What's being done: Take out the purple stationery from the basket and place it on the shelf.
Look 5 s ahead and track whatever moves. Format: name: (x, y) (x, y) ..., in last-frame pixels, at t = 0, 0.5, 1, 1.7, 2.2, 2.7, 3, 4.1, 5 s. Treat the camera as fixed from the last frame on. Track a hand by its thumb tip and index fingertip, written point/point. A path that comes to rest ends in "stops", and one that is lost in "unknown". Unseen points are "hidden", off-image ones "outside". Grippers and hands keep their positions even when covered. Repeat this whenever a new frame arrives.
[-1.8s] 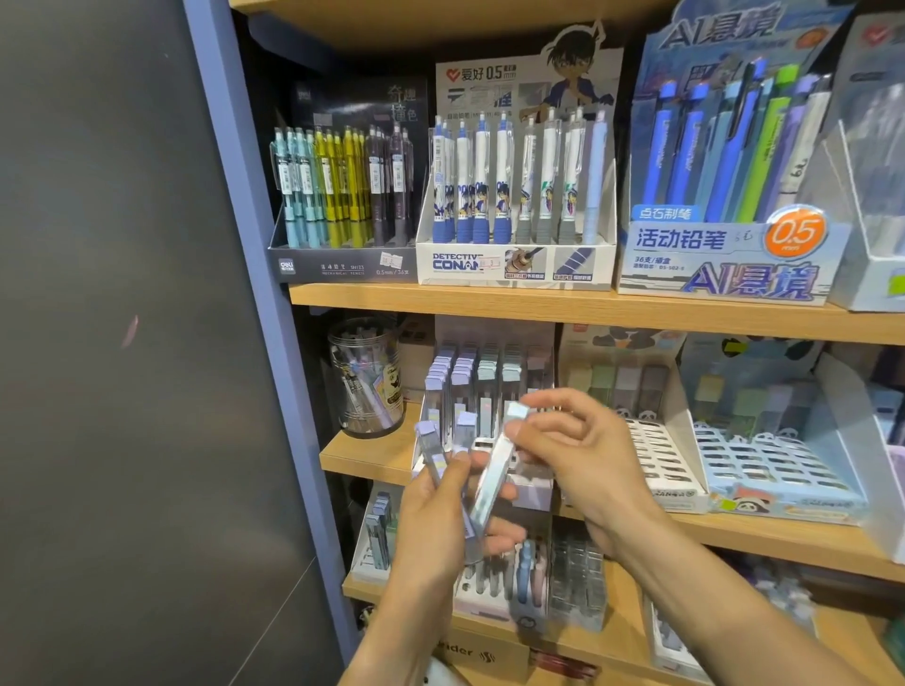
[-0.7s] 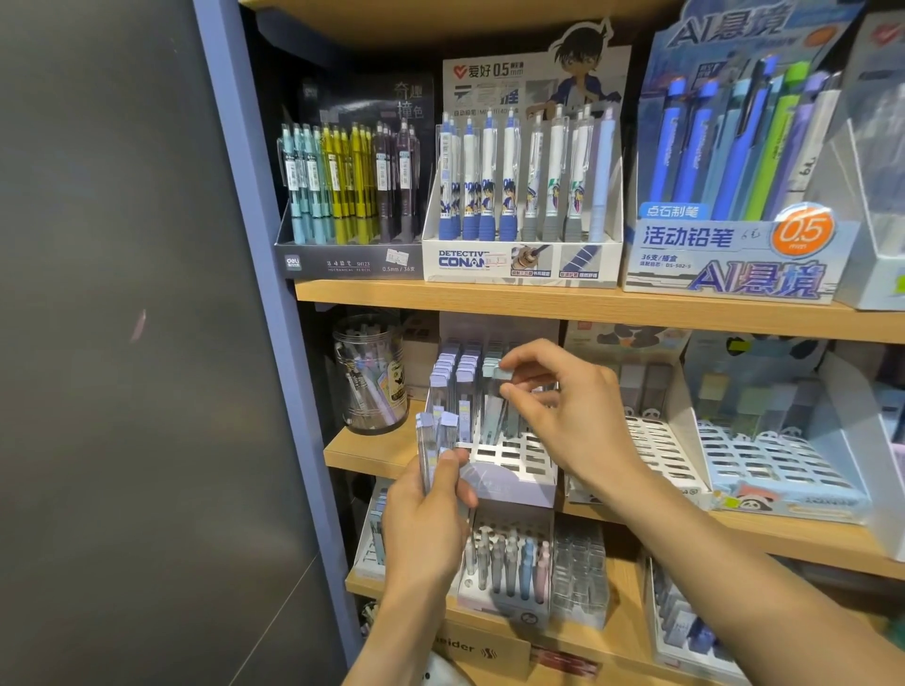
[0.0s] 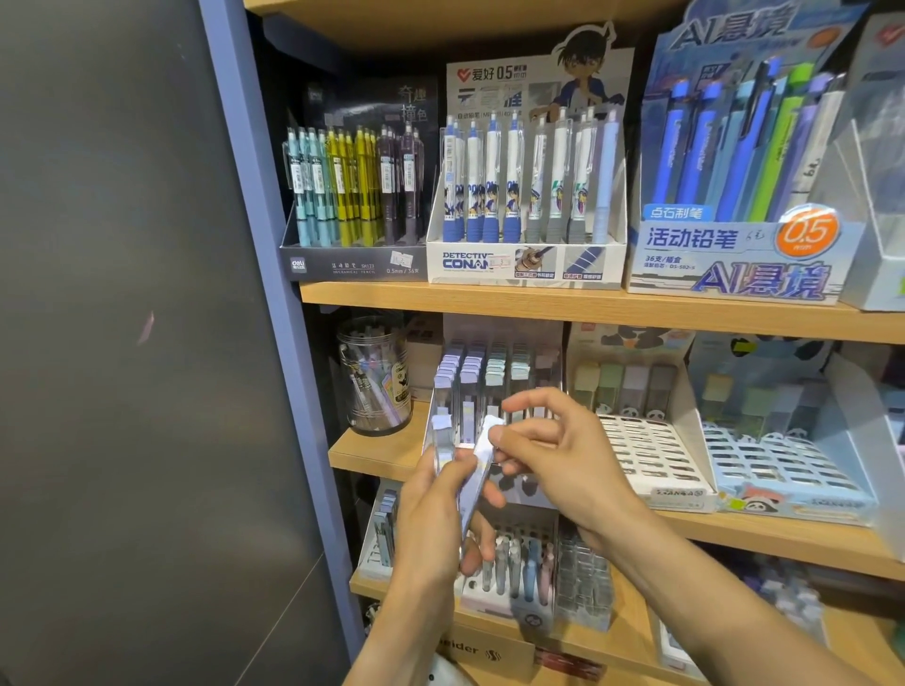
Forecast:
purple-capped lead refill case: (478, 468) (496, 410) (488, 423) (482, 393) (480, 406) (469, 415) hidden hidden hidden
purple-capped lead refill case: (443, 448) (414, 451) (434, 442) (403, 451) (418, 457) (444, 435) (455, 432) (458, 415) (442, 420)
left hand: (467, 452)/(481, 458) (472, 442)/(460, 438) (449, 435)/(481, 468) (445, 437)/(447, 451) (415, 462)/(445, 446) (454, 452)/(436, 416) (433, 432)/(470, 428) (431, 462)/(431, 426) (429, 471)/(423, 431)
right hand: (493, 430)/(504, 410) (516, 378)/(520, 364) (507, 393)/(517, 365) (500, 375)/(508, 347) (494, 386)/(491, 361) (479, 410)/(465, 374) (476, 399)/(478, 366) (473, 396)/(475, 373) (450, 408)/(440, 383)

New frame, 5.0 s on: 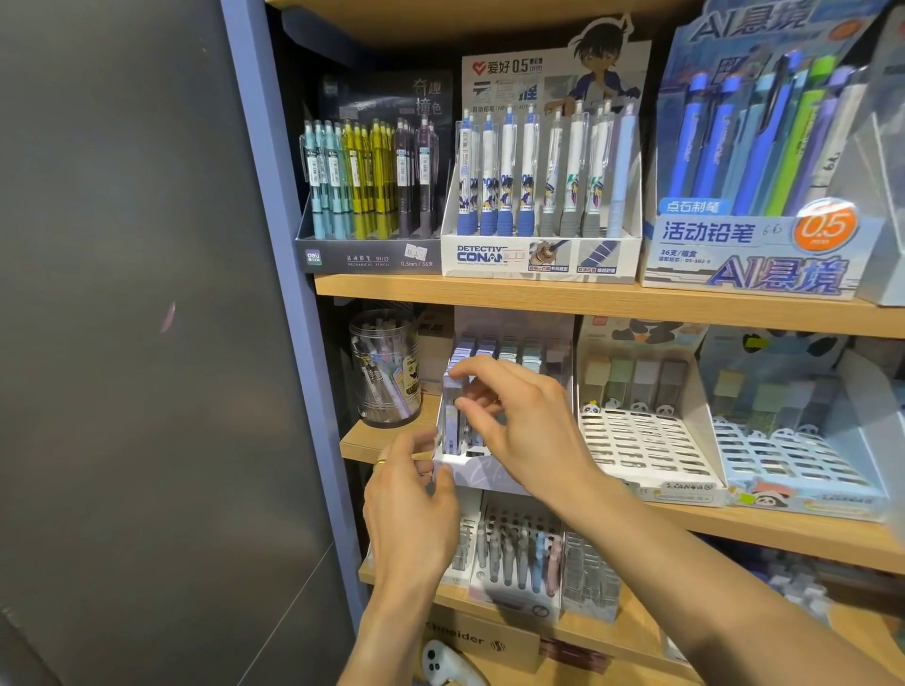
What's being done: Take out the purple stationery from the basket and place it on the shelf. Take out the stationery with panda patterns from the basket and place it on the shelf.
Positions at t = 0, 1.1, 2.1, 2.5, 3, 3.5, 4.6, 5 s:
left hand: (441, 462)/(435, 423) outside outside outside outside outside outside outside
right hand: (463, 400)/(453, 375) outside outside outside outside outside outside outside

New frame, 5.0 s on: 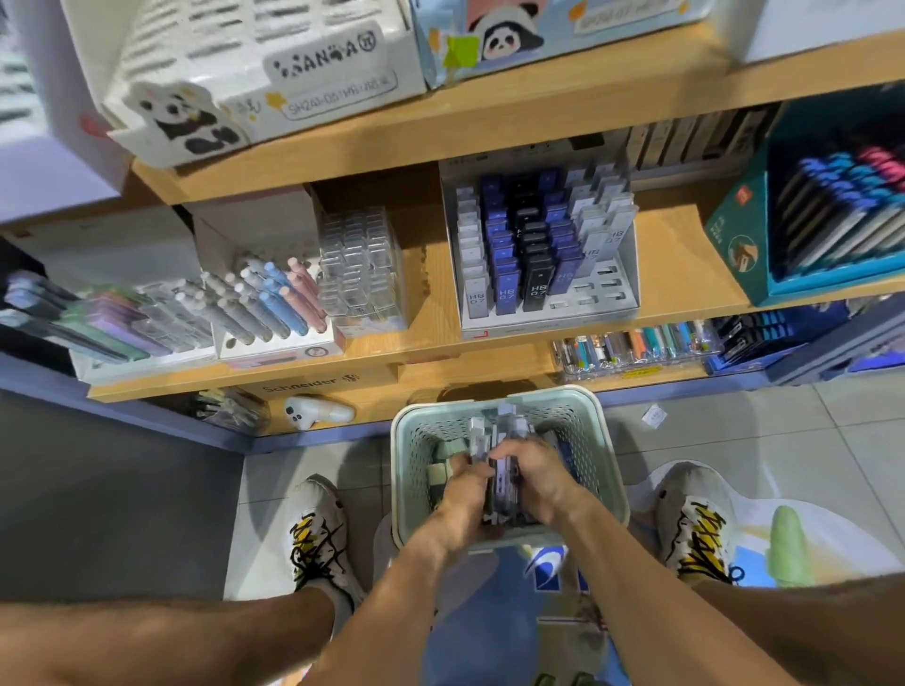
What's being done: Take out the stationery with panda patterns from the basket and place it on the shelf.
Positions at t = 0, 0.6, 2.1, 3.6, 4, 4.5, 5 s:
bunch of lead refill cases: (499, 455) (442, 415) (378, 359) (89, 156) (65, 126) (36, 73) (35, 71)
lavender panda lead case: hidden hidden (414, 350) hidden hidden outside outside
left hand: (489, 472)/(492, 466) (487, 488)/(480, 395) (502, 431)/(448, 342) (197, 157)/(89, 78) (187, 124)/(173, 102) (186, 93)/(165, 60) (181, 77)/(164, 63)
right hand: (488, 462)/(477, 462) (422, 438)/(442, 415) (453, 289)/(469, 238) outside outside outside outside

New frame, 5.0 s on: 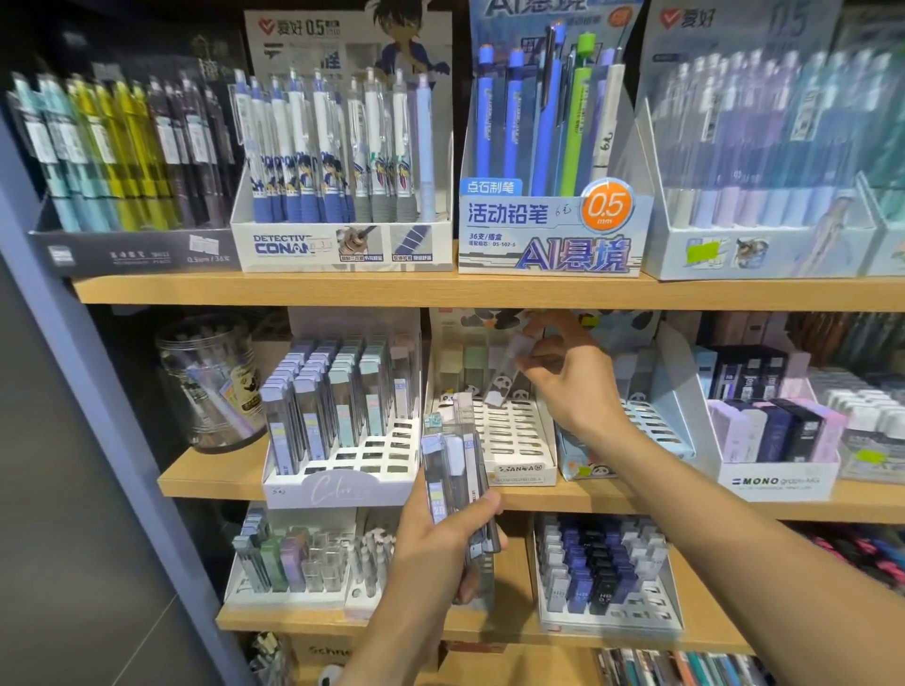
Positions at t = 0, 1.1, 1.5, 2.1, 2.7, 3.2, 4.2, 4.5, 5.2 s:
bunch of lead refill cases: (457, 481) (452, 479) (452, 480) (449, 482) (424, 501) (416, 497) (436, 488) stops
gray panda lead case: hidden hidden hidden hidden (470, 508) (480, 483) (533, 373) (531, 365) (525, 372)
left hand: (500, 488)/(476, 469) (493, 490)/(476, 471) (493, 493)/(479, 479) (489, 495)/(476, 490) (469, 507)/(475, 494) (469, 504)/(471, 485) (475, 493)/(468, 480) stops
right hand: (521, 359)/(529, 332) (527, 353)/(527, 331) (518, 367)/(507, 342) (507, 382)/(506, 367) (471, 483)/(472, 442) (486, 460)/(489, 414) (536, 367)/(547, 351) (550, 364)/(549, 350) (531, 368)/(528, 336)

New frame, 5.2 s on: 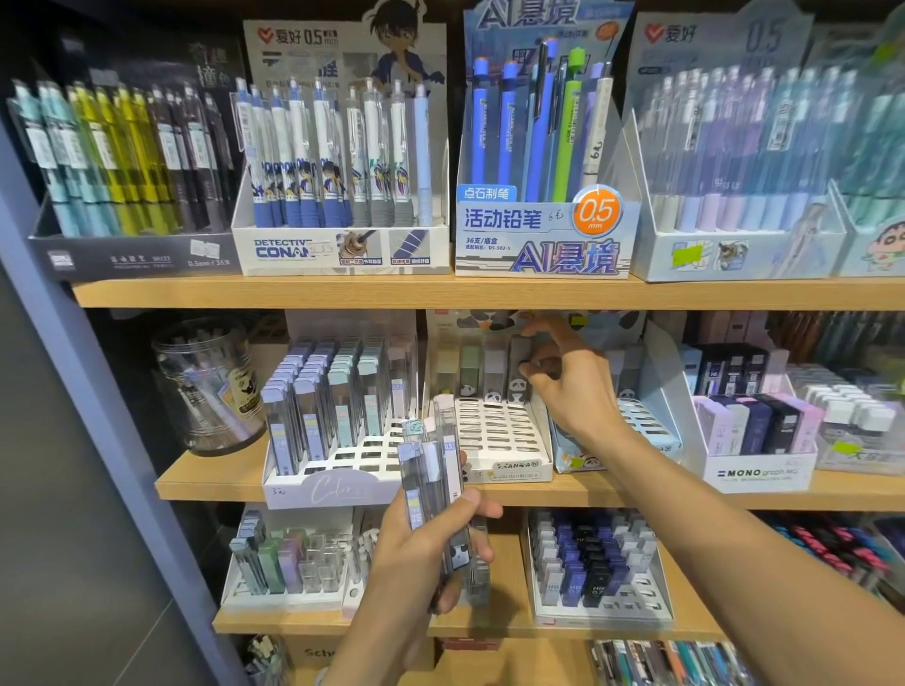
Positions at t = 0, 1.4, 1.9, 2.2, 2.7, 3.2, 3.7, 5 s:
bunch of lead refill cases: (436, 484) (424, 504) (353, 506) (355, 507) (363, 503) (361, 496) (426, 502) (457, 504)
pink-capped lead refill case: (448, 444) (467, 449) (410, 381) (394, 382) (397, 389) stops
gray panda lead case: (455, 535) (449, 518) (370, 520) (375, 522) (388, 517) (394, 504) (469, 526) (517, 375)
pink-capped lead refill case: hidden (422, 445) (338, 458) (346, 455) (361, 463) (353, 458) (433, 472) (474, 476)
left hand: (477, 489)/(468, 478) (465, 489)/(469, 493) (379, 481)/(397, 509) (389, 505)/(399, 515) (399, 496)/(389, 502) (406, 484)/(415, 497) (476, 498)/(487, 521) (495, 507)/(487, 511)
right hand: (526, 367)/(522, 337) (464, 424)/(469, 377) (421, 356)/(443, 349) (400, 362)/(399, 338) (402, 372)/(406, 347) (418, 384)/(418, 352) (478, 490)/(476, 458) (526, 359)/(522, 338)

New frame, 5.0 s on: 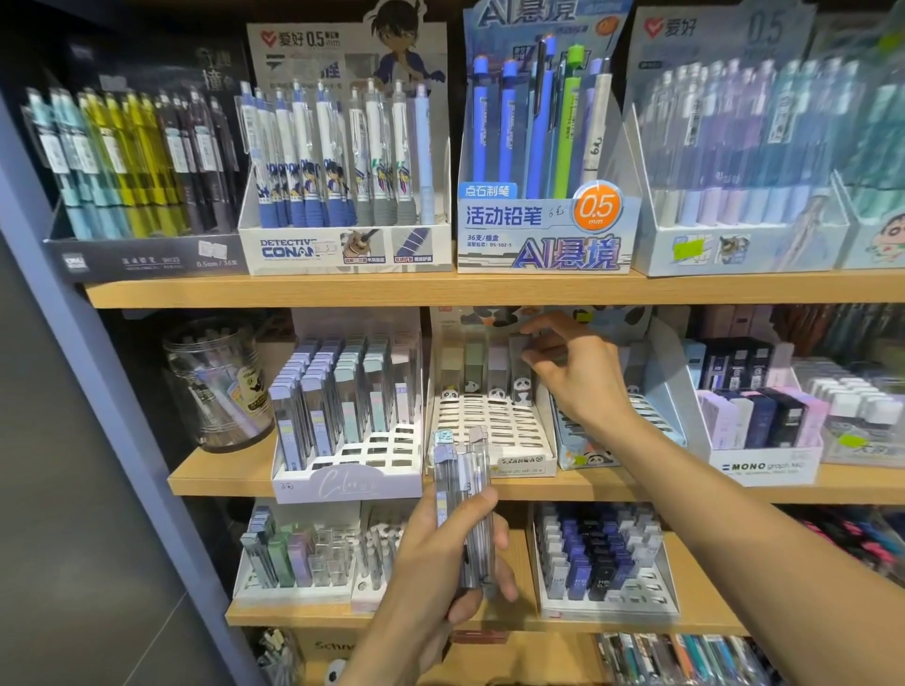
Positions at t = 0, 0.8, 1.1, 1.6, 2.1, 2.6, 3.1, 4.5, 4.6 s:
bunch of lead refill cases: (461, 498) (459, 499) (448, 503) (411, 510) (358, 518) (344, 513) (353, 513) (484, 565) (510, 589)
pink-capped lead refill case: (478, 470) (478, 467) (477, 467) (440, 431) (413, 449) (416, 380) (412, 388) (397, 391) (397, 391)
white HB lead case: hidden hidden hidden hidden hidden (353, 493) (378, 495) (557, 589) (598, 638)
left hand: (499, 500)/(491, 505) (490, 489)/(490, 493) (485, 484)/(485, 486) (443, 484)/(465, 500) (400, 490)/(421, 495) (374, 481)/(380, 494) (390, 495)/(391, 502) (534, 582)/(529, 605) (560, 606)/(545, 640)
right hand: (529, 354)/(525, 334) (533, 370)/(533, 358) (475, 453)/(482, 426) (424, 426)/(444, 397) (404, 422)/(405, 381) (418, 364)/(427, 335) (412, 379)/(416, 348) (568, 582)/(578, 531) (611, 635)/(616, 586)

